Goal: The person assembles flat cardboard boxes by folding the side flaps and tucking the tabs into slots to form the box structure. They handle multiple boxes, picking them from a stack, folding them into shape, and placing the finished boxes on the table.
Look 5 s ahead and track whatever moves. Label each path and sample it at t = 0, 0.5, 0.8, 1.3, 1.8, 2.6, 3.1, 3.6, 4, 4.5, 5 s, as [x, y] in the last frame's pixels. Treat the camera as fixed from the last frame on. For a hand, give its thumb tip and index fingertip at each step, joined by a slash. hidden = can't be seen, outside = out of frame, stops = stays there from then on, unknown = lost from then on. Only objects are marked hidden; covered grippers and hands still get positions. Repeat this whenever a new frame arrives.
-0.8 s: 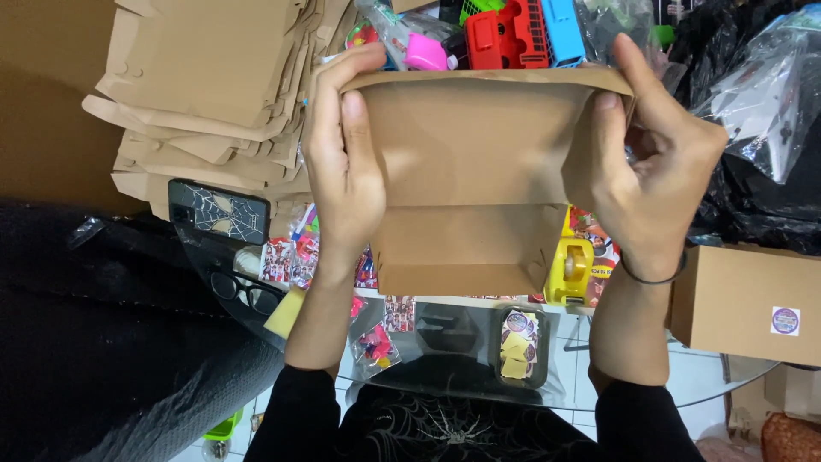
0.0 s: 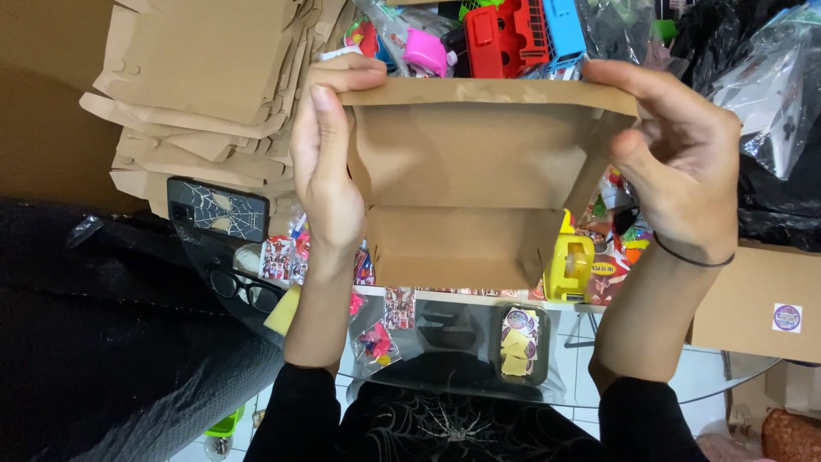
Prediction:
open brown cardboard box: [467, 190] [476, 178] [468, 181] [464, 184] [489, 200] stops
left hand: [315, 93]/[382, 83] [395, 107]/[406, 81] [396, 104]/[366, 60] [388, 105]/[353, 73] [387, 116]/[358, 79] [528, 183]/[535, 163] [548, 229]/[543, 237] [553, 237]/[539, 244] [541, 203]/[559, 197] [536, 236]/[536, 245] [551, 282]/[535, 276]
right hand: [618, 139]/[596, 69] [585, 150]/[581, 84] [552, 142]/[559, 87] [554, 133]/[555, 74] [579, 104]/[588, 38] [528, 170]/[562, 148] [537, 244]/[552, 177] [544, 246]/[555, 154] [557, 199]/[581, 123] [529, 253]/[534, 157] [536, 289]/[549, 194]

